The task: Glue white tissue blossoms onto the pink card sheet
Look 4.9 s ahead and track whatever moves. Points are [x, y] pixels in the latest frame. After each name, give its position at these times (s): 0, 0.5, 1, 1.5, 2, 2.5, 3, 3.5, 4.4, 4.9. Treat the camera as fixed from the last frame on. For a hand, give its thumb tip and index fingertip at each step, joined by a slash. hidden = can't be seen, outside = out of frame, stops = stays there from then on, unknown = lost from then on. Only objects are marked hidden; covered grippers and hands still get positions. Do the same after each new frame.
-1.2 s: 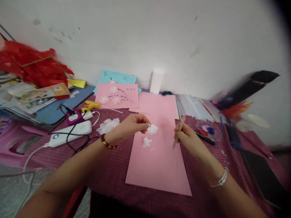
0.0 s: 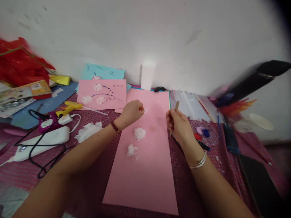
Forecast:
wooden craft stick: [174, 117] [173, 111] [167, 113] [166, 113] [166, 114] [170, 113] [170, 114] [170, 115] [170, 114] [162, 116]
small white tissue piece: [145, 112] [152, 123] [154, 124] [154, 125] [154, 126] [153, 126] [153, 126] [153, 126] [153, 126] hidden
left hand: [143, 112]/[142, 115] [148, 122]/[148, 125] [153, 125]/[152, 128] [153, 125]/[152, 128] [151, 124]/[153, 126] [152, 121]/[151, 123] [89, 120]/[90, 121] [99, 126]/[102, 126] [142, 114]/[145, 113] [142, 121]/[143, 121]
right hand: [169, 111]/[167, 116] [173, 107]/[169, 111] [165, 111]/[165, 112] [164, 111]/[164, 113] [163, 112]/[164, 114] [169, 110]/[169, 111] unknown

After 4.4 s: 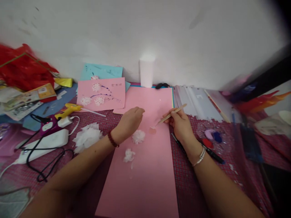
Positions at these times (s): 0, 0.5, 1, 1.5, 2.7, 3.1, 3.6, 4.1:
wooden craft stick: [171, 114] [162, 117] [164, 116] [165, 116] [159, 117] [174, 111] [176, 113] hidden
small white tissue piece: hidden [143, 122] [149, 126] [151, 126] [152, 129] stops
left hand: [140, 115]/[144, 113] [141, 122]/[142, 123] [145, 124]/[146, 125] [145, 126]/[149, 126] [143, 125]/[148, 125] [134, 110]/[135, 111] [89, 128]/[93, 127] [93, 121]/[95, 122]
right hand: [171, 111]/[171, 112] [158, 118]/[156, 118] [160, 117]/[158, 116] [160, 117]/[159, 116] [155, 119]/[153, 119] [175, 110]/[174, 110] [174, 111]/[173, 111] unknown

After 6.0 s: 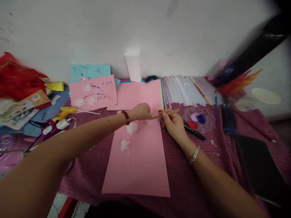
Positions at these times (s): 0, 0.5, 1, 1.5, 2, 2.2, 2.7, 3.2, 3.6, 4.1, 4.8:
wooden craft stick: [165, 114] [163, 114] [160, 115] [168, 114] [167, 115] [167, 114] [155, 121] [151, 134] [151, 123] [146, 111] [147, 111]
small white tissue piece: hidden hidden hidden hidden hidden hidden [109, 122] [137, 130] [133, 122] hidden hidden
right hand: [163, 112]/[160, 115] [161, 111]/[159, 114] [160, 112]/[157, 114] [165, 110]/[164, 113] [164, 112]/[163, 114] [164, 112]/[163, 114] [153, 121]/[150, 120] [141, 133]/[142, 137] [149, 124]/[146, 125] [143, 112]/[142, 114] [144, 112]/[143, 113]

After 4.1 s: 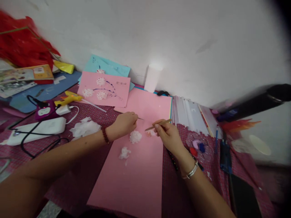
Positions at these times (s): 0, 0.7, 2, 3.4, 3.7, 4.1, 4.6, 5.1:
wooden craft stick: [158, 125] [158, 125] [155, 122] [155, 122] [167, 118] [176, 122] [168, 140] [172, 139]
left hand: [133, 121]/[134, 123] [141, 125]/[142, 127] [142, 130]/[144, 132] [140, 127]/[143, 127] [129, 118]/[132, 118] [79, 118]/[80, 121] unknown
right hand: [155, 125]/[152, 126] [156, 125]/[153, 126] [153, 121]/[151, 123] [153, 121]/[152, 122] [164, 116]/[161, 119] [173, 121]/[172, 121] [168, 138]/[167, 138] [172, 139]/[171, 138]

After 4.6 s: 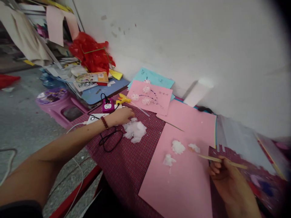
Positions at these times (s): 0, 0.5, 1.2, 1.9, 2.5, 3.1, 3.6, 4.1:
wooden craft stick: [222, 162] [231, 162] [219, 157] [215, 157] [218, 157] [226, 159] [213, 157] [223, 159]
small white tissue piece: hidden [146, 115] [198, 134] [190, 134] [187, 141] [194, 145] [193, 145] [192, 145]
right hand: [222, 159]/[219, 159] [231, 161]/[228, 160] [217, 154]/[211, 152] [213, 155]/[206, 154] [215, 154]/[209, 152] [227, 157]/[218, 153] [210, 155]/[203, 151] [221, 157]/[215, 154]

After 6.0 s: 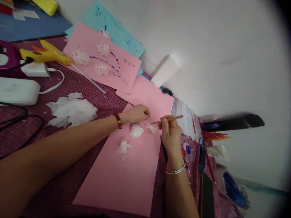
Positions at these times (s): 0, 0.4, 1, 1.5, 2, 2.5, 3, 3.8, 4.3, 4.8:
wooden craft stick: [166, 120] [170, 120] [163, 120] [169, 119] [167, 120] [173, 120] [170, 120] [172, 122] [164, 122] [165, 121]
left hand: [147, 118]/[148, 119] [147, 118]/[148, 119] [147, 118]/[148, 119] [147, 118]/[148, 119] [146, 124]/[148, 126] [147, 125]/[148, 128] [148, 124]/[150, 126] [147, 123]/[152, 120] [146, 121]/[152, 116] [145, 119]/[149, 121]
right hand: [165, 119]/[162, 119] [166, 119]/[164, 120] [159, 119]/[158, 120] [166, 118]/[163, 119] [167, 117]/[163, 119] [175, 117]/[170, 119] [171, 117]/[167, 119] [173, 118]/[170, 121] [162, 120]/[161, 123] [162, 120]/[162, 123]

